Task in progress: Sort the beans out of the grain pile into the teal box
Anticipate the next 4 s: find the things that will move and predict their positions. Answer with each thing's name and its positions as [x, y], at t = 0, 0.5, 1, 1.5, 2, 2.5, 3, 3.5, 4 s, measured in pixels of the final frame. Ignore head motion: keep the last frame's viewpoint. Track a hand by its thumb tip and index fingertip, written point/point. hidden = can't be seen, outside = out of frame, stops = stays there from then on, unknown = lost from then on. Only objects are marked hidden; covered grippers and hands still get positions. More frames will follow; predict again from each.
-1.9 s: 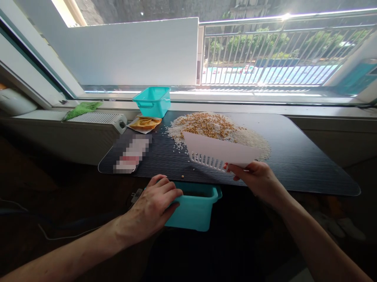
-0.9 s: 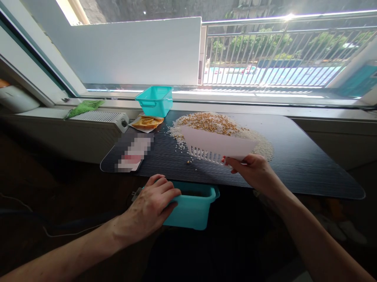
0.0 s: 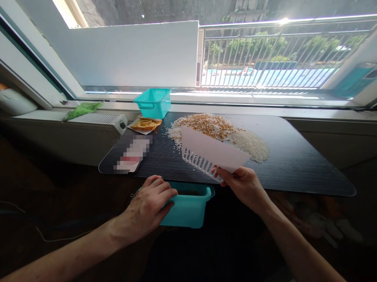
white slotted plastic scraper: [211, 154] [239, 151] [254, 138] [246, 140] [234, 161] [255, 144] [256, 141] [246, 147] [241, 139]
teal plastic box: [180, 204] [186, 206] [196, 206] stops
left hand: [173, 198]/[179, 197] [176, 200]/[184, 199] [189, 200]/[195, 200] stops
right hand: [216, 169]/[211, 170] [241, 165]/[238, 167] [257, 153]/[253, 155] [252, 155]/[248, 158] [243, 173]/[240, 175] [259, 160]/[256, 161] [262, 155]/[260, 159] [254, 160]/[252, 164] [250, 151]/[248, 154]

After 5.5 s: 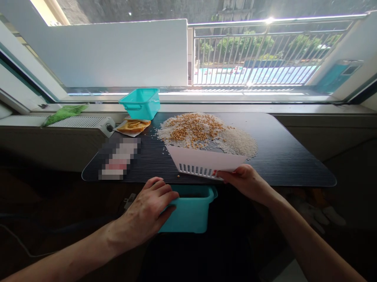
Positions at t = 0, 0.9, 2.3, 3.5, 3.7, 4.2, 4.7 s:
white slotted plastic scraper: [204, 162] [221, 140] [216, 148] [228, 138] [224, 144] [211, 165] [218, 136]
right hand: [218, 173]/[213, 173] [228, 152]/[226, 153] [219, 164]/[216, 166] [231, 151]/[229, 154] [228, 156]/[227, 161] [226, 177]/[224, 180] [224, 148]/[222, 152]

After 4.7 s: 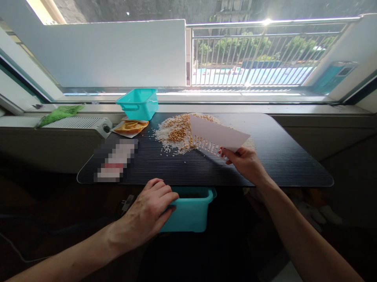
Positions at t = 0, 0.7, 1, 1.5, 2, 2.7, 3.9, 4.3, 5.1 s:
white slotted plastic scraper: [216, 137] [213, 143] [218, 151] [207, 167] [199, 159] [209, 138] [203, 141] [201, 141] [193, 146]
teal plastic box: [181, 208] [181, 208] [180, 208] [176, 209] [172, 208] [177, 208] [169, 206] stops
left hand: [173, 202]/[179, 203] [174, 202]/[179, 202] [174, 202]/[179, 201] [169, 202]/[174, 201] [165, 203]/[170, 203] [169, 203]/[175, 201] [163, 200]/[169, 199] stops
right hand: [222, 149]/[220, 153] [221, 155]/[220, 159] [225, 163]/[224, 167] [219, 180]/[216, 181] [206, 173]/[204, 176] [217, 153]/[215, 158] [211, 155]/[210, 159] [210, 153]/[210, 158] [204, 158]/[203, 162]

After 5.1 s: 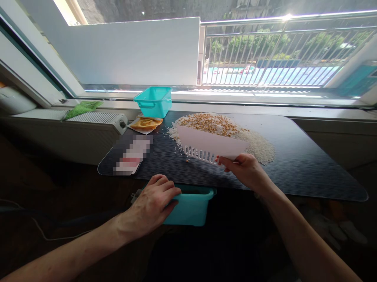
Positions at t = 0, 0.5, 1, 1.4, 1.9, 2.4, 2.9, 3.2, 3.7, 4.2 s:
white slotted plastic scraper: [209, 146] [214, 153] [212, 153] [214, 152] [217, 151] [228, 148] [243, 144] [248, 145] [245, 149] [241, 148]
teal plastic box: [182, 204] [183, 204] [179, 205] [179, 210] [167, 210] [190, 216] [193, 210] stops
left hand: [176, 198]/[182, 196] [176, 196]/[183, 194] [175, 198]/[183, 197] [171, 209]/[183, 211] [161, 217]/[172, 221] [180, 230]/[191, 234] [190, 220]/[198, 224] [191, 218]/[200, 225] stops
right hand: [220, 159]/[217, 163] [223, 165]/[221, 169] [221, 163]/[219, 166] [223, 162]/[220, 166] [224, 162]/[220, 166] [236, 160]/[230, 161] [255, 151]/[252, 153] [255, 155]/[252, 154] [250, 161]/[247, 159] [247, 160]/[243, 159]

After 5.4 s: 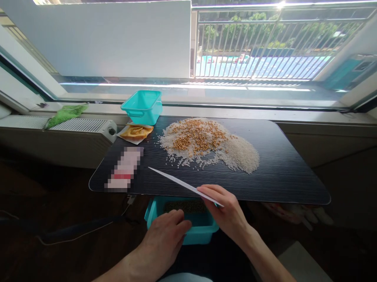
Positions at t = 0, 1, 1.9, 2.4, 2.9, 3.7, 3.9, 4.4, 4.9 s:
white slotted plastic scraper: [187, 186] [242, 169] [235, 154] [236, 158] [236, 165] [248, 186] [243, 211] [220, 197] [265, 133]
left hand: [180, 230]/[187, 235] [181, 224]/[194, 226] [181, 225]/[193, 227] [181, 225]/[192, 229] [182, 225]/[192, 228] [183, 225]/[191, 229] [185, 224]/[191, 230] [184, 225]/[190, 230] [181, 224]/[192, 229]
right hand: [206, 196]/[196, 191] [248, 176]/[240, 169] [244, 167]/[240, 169] [243, 174]/[240, 172] [241, 179]/[238, 175] [251, 202]/[246, 194] [252, 224]/[245, 215] [239, 199]/[231, 199] [265, 146]/[262, 150]

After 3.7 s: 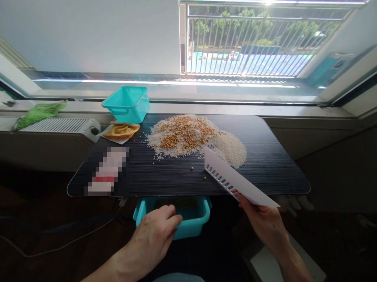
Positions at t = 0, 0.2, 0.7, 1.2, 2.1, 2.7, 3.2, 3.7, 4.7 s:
white slotted plastic scraper: [234, 180] [229, 205] [206, 193] [250, 127] [230, 129] [217, 130] [242, 128] [240, 129] [233, 139]
right hand: [237, 195]/[233, 188] [237, 216]/[231, 209] [224, 194]/[218, 194] [251, 140]/[249, 144] [228, 140]/[226, 145] [218, 143]/[216, 144] [239, 140]/[237, 144] [237, 140]/[234, 145] [232, 151]/[231, 156]

